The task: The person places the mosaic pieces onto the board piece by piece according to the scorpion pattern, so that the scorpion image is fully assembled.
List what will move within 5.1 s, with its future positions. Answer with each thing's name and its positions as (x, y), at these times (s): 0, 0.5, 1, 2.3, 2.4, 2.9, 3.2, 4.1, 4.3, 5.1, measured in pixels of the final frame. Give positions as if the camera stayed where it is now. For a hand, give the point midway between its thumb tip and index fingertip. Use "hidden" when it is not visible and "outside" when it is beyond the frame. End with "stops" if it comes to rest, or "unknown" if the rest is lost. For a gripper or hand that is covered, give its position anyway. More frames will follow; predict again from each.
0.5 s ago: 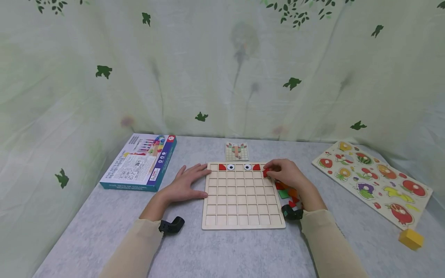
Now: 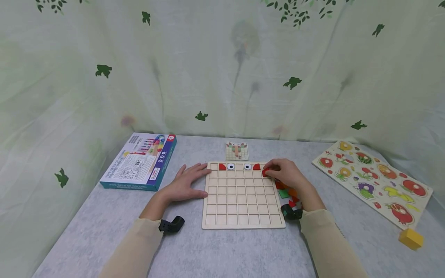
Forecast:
green square mosaic piece: hidden hidden hidden (287, 175) (287, 175) (287, 174) (286, 172) (283, 165) (281, 164) (268, 166)
right hand: (258, 171) (258, 172) (259, 171) (278, 170) (278, 171) (279, 173) (279, 172) (275, 163) (274, 161) (260, 165)

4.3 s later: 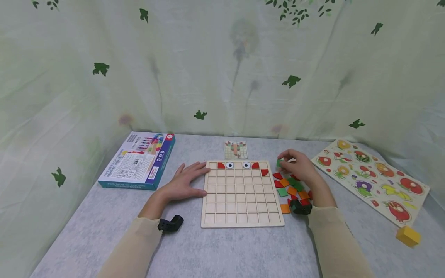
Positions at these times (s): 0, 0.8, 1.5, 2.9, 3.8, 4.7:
green square mosaic piece: (280, 163) (267, 165) (261, 169) (256, 173) stops
right hand: (272, 160) (259, 164) (254, 168) (251, 171) (252, 170) (268, 169)

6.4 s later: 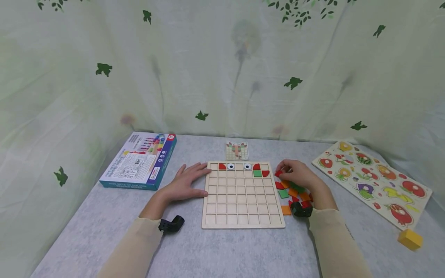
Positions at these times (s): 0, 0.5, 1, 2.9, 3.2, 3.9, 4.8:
red quarter-circle mosaic piece: (279, 174) (278, 168) (275, 165) (250, 170) stops
right hand: (271, 173) (272, 167) (268, 163) (242, 166) (240, 168) stops

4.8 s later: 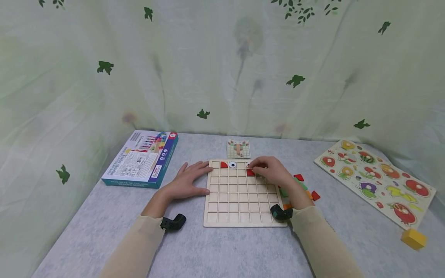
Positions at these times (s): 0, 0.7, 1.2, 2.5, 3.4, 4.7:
orange square mosaic piece: (288, 183) (288, 183) (288, 183) (286, 180) (281, 171) (263, 159)
right hand: (244, 169) (259, 158) (272, 170) (278, 179) (274, 171) (256, 158)

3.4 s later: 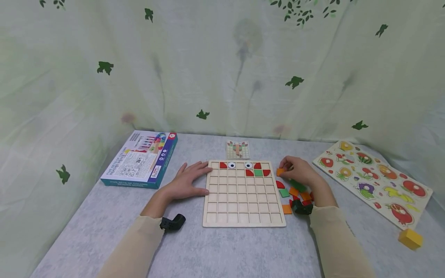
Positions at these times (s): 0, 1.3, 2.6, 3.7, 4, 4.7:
orange square mosaic piece: (280, 171) (262, 159) (245, 168) (242, 171) stops
right hand: (273, 171) (256, 159) (238, 167) stops

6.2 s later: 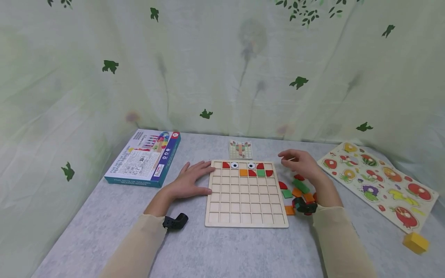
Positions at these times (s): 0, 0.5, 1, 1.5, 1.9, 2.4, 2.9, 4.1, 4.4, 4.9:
red quarter-circle mosaic piece: (299, 177) (299, 177) (299, 177) (298, 176) (298, 173) (294, 168) (287, 167) (251, 166) (242, 167) (236, 171)
right hand: (273, 159) (283, 166) (290, 173) (290, 175) (290, 173) (285, 169) (280, 164) (244, 163) (235, 164) (230, 168)

